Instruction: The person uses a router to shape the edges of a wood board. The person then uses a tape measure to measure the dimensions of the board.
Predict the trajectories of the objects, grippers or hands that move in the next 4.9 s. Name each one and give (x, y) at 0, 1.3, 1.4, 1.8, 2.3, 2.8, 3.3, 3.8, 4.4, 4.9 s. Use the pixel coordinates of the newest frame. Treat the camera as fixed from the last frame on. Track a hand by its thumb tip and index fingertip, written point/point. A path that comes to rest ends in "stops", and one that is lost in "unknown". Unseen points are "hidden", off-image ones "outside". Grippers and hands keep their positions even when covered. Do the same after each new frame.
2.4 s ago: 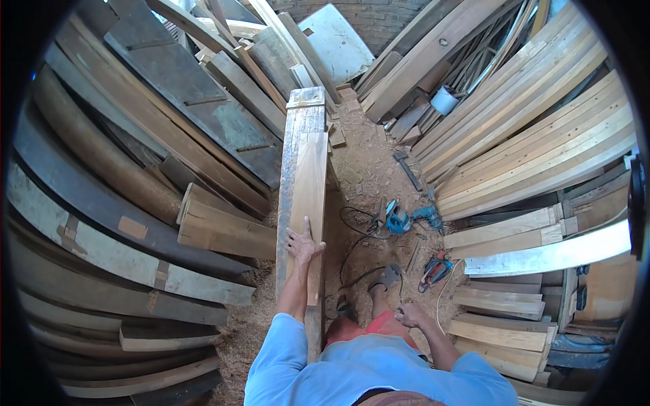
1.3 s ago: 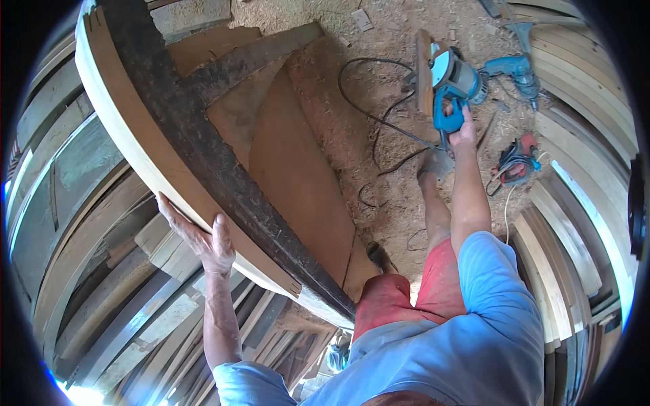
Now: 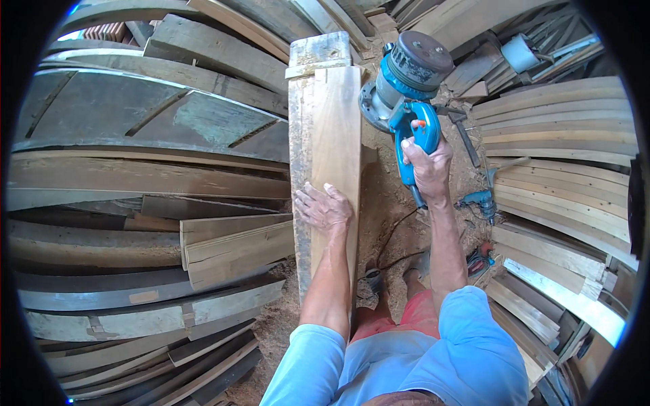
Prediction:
blue and grey electric router: (408, 81) (361, 56) (361, 52) (362, 78) (356, 97) (358, 75) (362, 59) (353, 147) (355, 113) (358, 88)
right hand: (406, 141)/(412, 125) (350, 107)/(360, 94) (349, 99)/(359, 86) (357, 131)/(367, 117) (348, 156)/(360, 142) (348, 128)/(358, 114) (356, 113)/(365, 97) (351, 206)/(365, 187) (348, 174)/(360, 159) (350, 146)/(360, 132)

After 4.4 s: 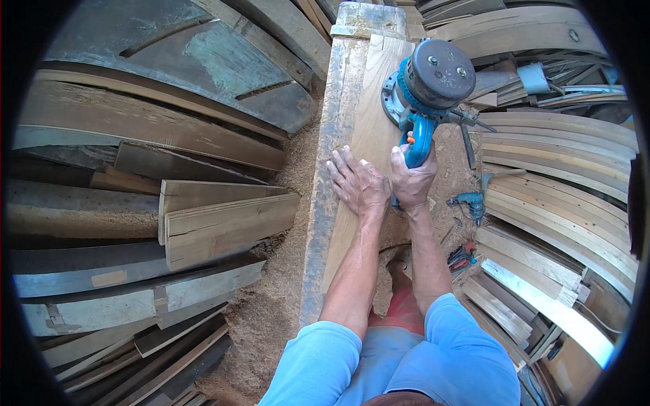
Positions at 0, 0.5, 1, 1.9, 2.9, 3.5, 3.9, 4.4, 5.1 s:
blue and grey electric router: (430, 87) (431, 65) (431, 29) (416, 168) (425, 111) (432, 61) (430, 29) (430, 97) (409, 197)
right hand: (396, 149)/(410, 136) (402, 120)/(415, 109) (409, 74)/(419, 61) (385, 230)/(399, 218) (395, 167)/(407, 154) (409, 108)/(420, 96) (413, 59)/(422, 48) (404, 155)/(414, 143) (369, 253)/(384, 241)

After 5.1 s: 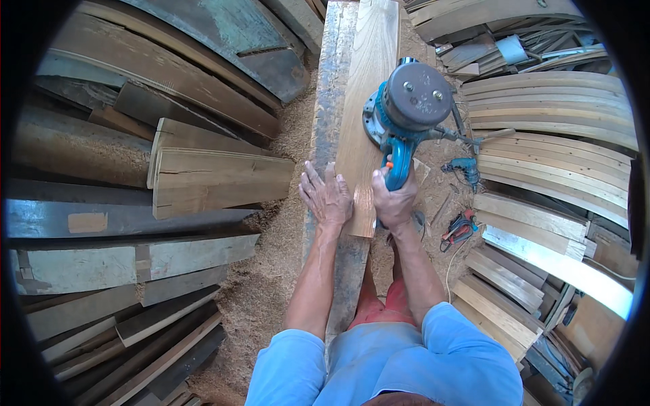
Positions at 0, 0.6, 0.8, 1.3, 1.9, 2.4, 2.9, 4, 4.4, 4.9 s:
blue and grey electric router: (408, 108) (411, 53) (406, 32) (405, 168) (405, 158) (409, 125) (407, 50) (394, 231) (396, 208) (406, 174)
right hand: (377, 172)/(390, 159) (389, 106)/(399, 93) (388, 69)/(398, 59) (377, 230)/(389, 217) (367, 223)/(380, 209) (375, 190)/(388, 175) (384, 98)/(393, 84) (366, 287)/(377, 274) (365, 268)/(376, 257) (373, 238)/(384, 227)

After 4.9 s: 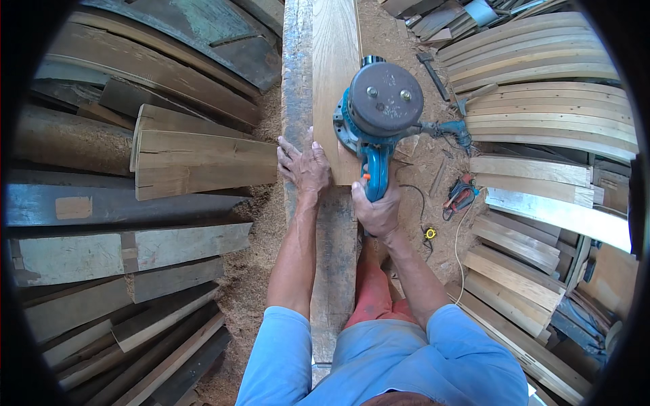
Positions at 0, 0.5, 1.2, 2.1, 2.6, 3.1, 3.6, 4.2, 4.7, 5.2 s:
blue and grey electric router: (379, 110) (368, 31) (381, 191) (374, 76) (374, 77) (374, 194) (374, 95) (359, 28) (372, 82) (370, 197)
right hand: (357, 184)/(368, 171) (355, 78)/(364, 63) (359, 258)/(370, 246) (357, 147)/(366, 131) (357, 145)/(367, 126) (354, 258)/(363, 248) (358, 167)/(368, 149) (352, 30)/(355, 18) (357, 143)/(367, 123) (353, 260)/(360, 251)

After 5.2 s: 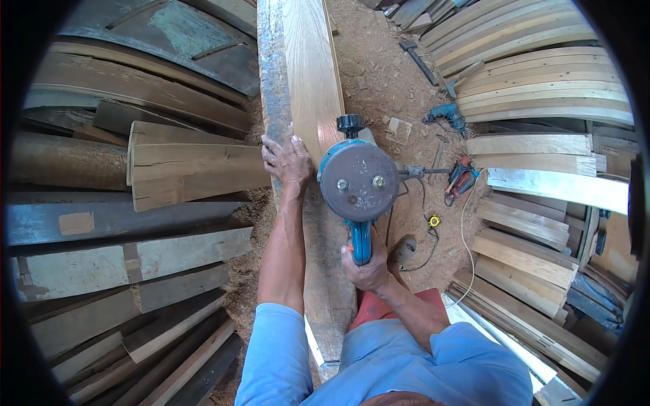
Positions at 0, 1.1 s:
blue and grey electric router: (357, 185) outside
right hand: (346, 250)/(353, 241) (322, 43)/(328, 31)

